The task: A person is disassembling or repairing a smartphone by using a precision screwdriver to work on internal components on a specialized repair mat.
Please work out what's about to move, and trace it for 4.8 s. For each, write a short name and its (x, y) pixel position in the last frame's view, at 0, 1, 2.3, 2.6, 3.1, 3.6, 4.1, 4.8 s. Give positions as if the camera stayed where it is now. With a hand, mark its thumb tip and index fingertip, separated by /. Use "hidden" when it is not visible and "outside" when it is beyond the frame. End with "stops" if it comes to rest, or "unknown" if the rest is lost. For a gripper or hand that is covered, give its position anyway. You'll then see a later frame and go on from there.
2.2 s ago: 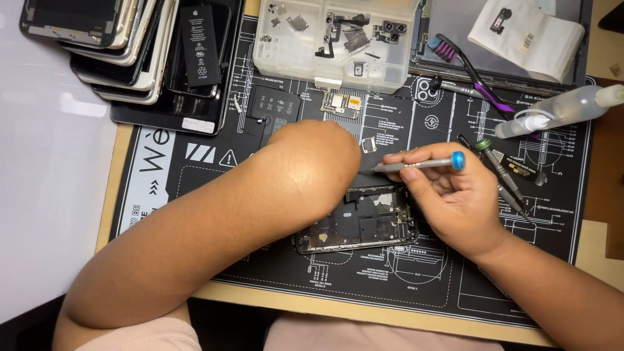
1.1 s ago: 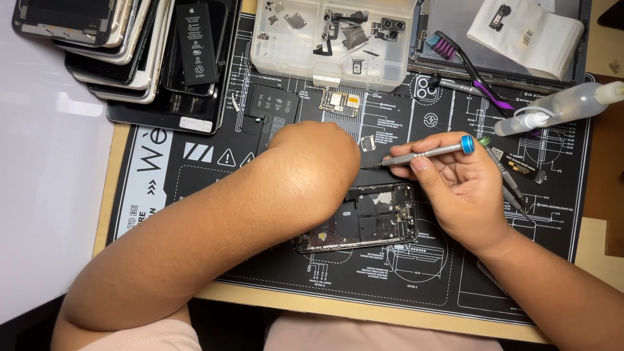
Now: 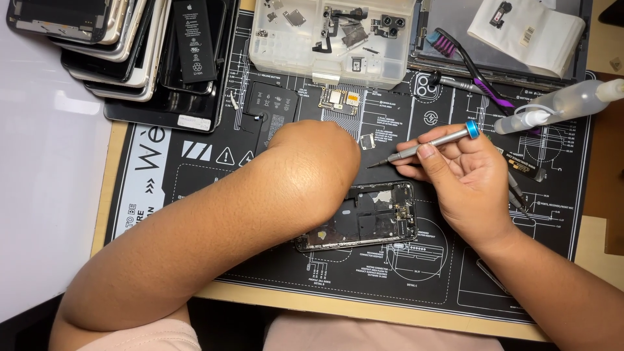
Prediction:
silver precision screwdriver with blue cap: (425, 146) (473, 223) (452, 261) (453, 262) (438, 263) (435, 263) (439, 267) (433, 263)
left hand: (311, 197)/(325, 187) (379, 172)/(389, 167) (408, 222)/(409, 175) (407, 220)/(409, 177) (411, 225)/(409, 177) (408, 223)/(410, 176) (409, 222)/(409, 180) (409, 219)/(402, 186)
right hand: (421, 150)/(421, 142) (450, 231)/(552, 210) (437, 259)/(478, 268) (436, 258)/(476, 269) (418, 258)/(445, 280) (427, 262)/(445, 275) (442, 274)/(457, 281) (423, 265)/(444, 279)

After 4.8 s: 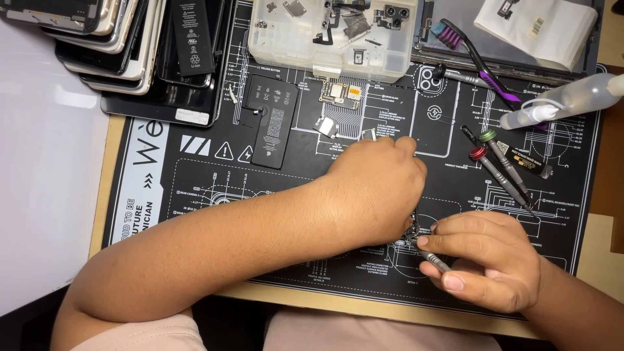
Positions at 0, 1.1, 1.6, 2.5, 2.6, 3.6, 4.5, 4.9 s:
silver precision screwdriver with blue cap: (437, 261) (519, 154) (526, 168) (515, 235) (513, 236) (440, 257) (549, 258) (533, 167)
left hand: (412, 216)/(406, 182) (413, 241)/(383, 182) (399, 148)/(405, 150) (411, 202)/(431, 208) (410, 204)/(418, 217) (413, 222)/(411, 217) (415, 221)/(397, 161) (417, 221)/(390, 164)
right hand: (426, 263)/(448, 278) (517, 154)/(588, 128) (528, 169)/(606, 142) (506, 230)/(545, 219) (506, 231)/(542, 223) (438, 248)/(421, 228) (583, 287)/(550, 233) (499, 154)/(541, 146)

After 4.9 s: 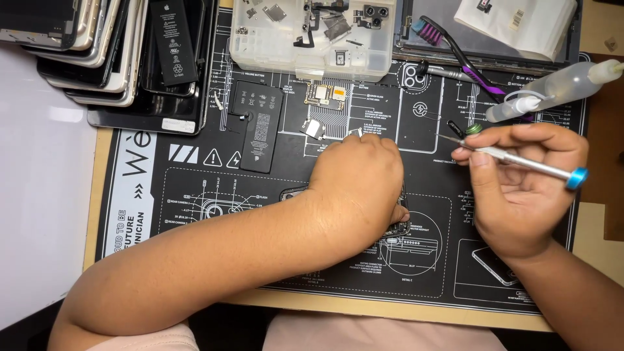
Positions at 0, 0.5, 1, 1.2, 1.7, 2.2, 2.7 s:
silver precision screwdriver with blue cap: (515, 160) (488, 136) (483, 129) stops
right hand: (482, 149)/(521, 139) (459, 143)/(551, 110) (456, 137)/(533, 103) (455, 136)/(527, 104) (451, 138)/(525, 91) stops

